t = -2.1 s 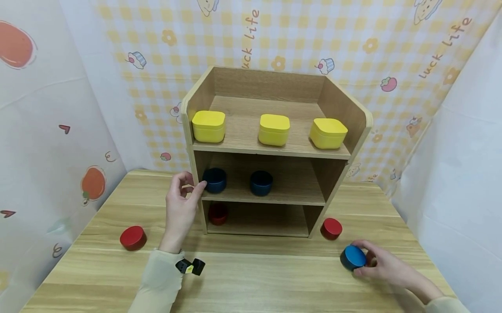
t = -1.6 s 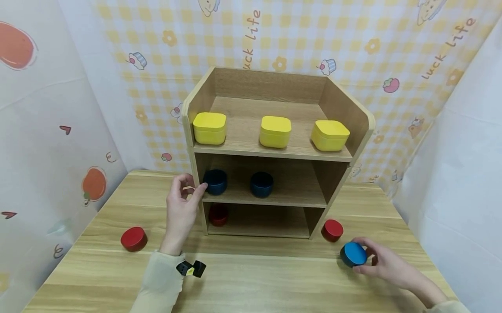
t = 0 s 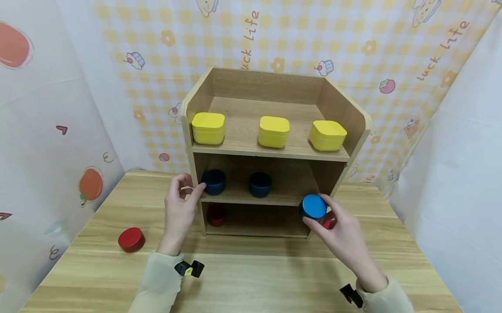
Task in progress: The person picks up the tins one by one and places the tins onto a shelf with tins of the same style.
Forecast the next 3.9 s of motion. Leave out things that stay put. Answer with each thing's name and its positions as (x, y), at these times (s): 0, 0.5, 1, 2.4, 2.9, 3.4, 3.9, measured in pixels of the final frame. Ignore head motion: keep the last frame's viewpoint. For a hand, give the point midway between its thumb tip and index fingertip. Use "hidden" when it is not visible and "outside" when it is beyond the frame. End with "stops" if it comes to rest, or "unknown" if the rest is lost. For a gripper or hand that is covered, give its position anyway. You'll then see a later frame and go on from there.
round blue tin: (312, 208) (306, 194) (305, 190) stops
right hand: (310, 210) (302, 196) (305, 188) (301, 193) (315, 217) (334, 219) (331, 225)

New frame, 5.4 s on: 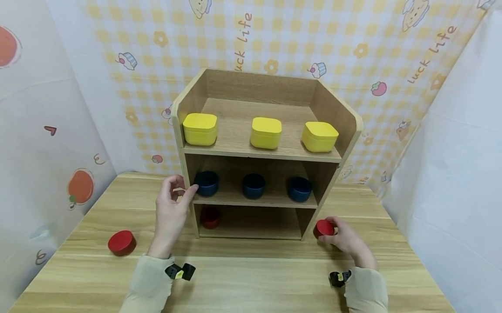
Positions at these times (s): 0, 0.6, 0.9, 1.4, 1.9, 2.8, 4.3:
round red tin: (324, 230) (326, 233) (323, 236) (305, 235) (276, 231) (254, 220) (250, 219)
right hand: (320, 232) (320, 238) (318, 239) (300, 239) (271, 234) (248, 220) (247, 218)

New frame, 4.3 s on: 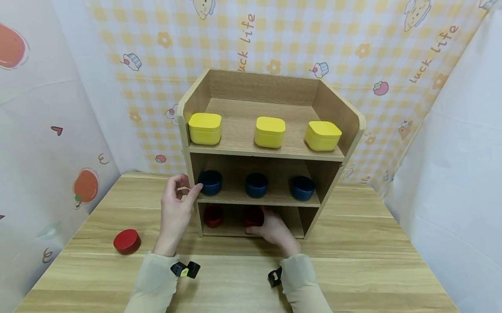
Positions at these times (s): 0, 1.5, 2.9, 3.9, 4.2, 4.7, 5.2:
left hand: (191, 184) (192, 183) (191, 183) (178, 195) (157, 213) (130, 228) (117, 237)
right hand: (250, 217) (298, 215) (326, 187) stops

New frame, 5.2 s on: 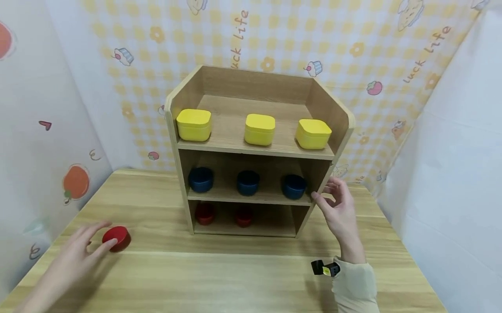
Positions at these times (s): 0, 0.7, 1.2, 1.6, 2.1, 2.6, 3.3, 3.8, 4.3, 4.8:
round red tin: (116, 238) (118, 237) (117, 237) (116, 237) (120, 236) (150, 238) (197, 235) (223, 228) (244, 224) (260, 221)
left hand: (108, 235) (112, 237) (114, 238) (116, 240) (120, 238) (149, 242) (198, 238) (223, 231) (245, 226) (261, 223)

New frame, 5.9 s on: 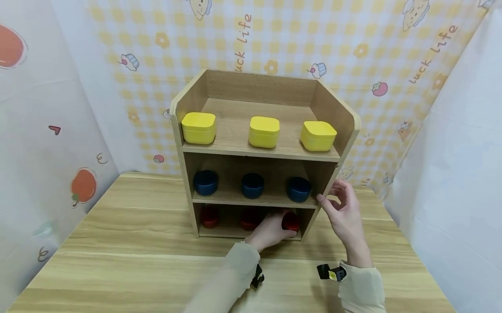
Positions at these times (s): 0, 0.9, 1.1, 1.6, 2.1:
left hand: (291, 222) (293, 221) (293, 221) (295, 219) (291, 234)

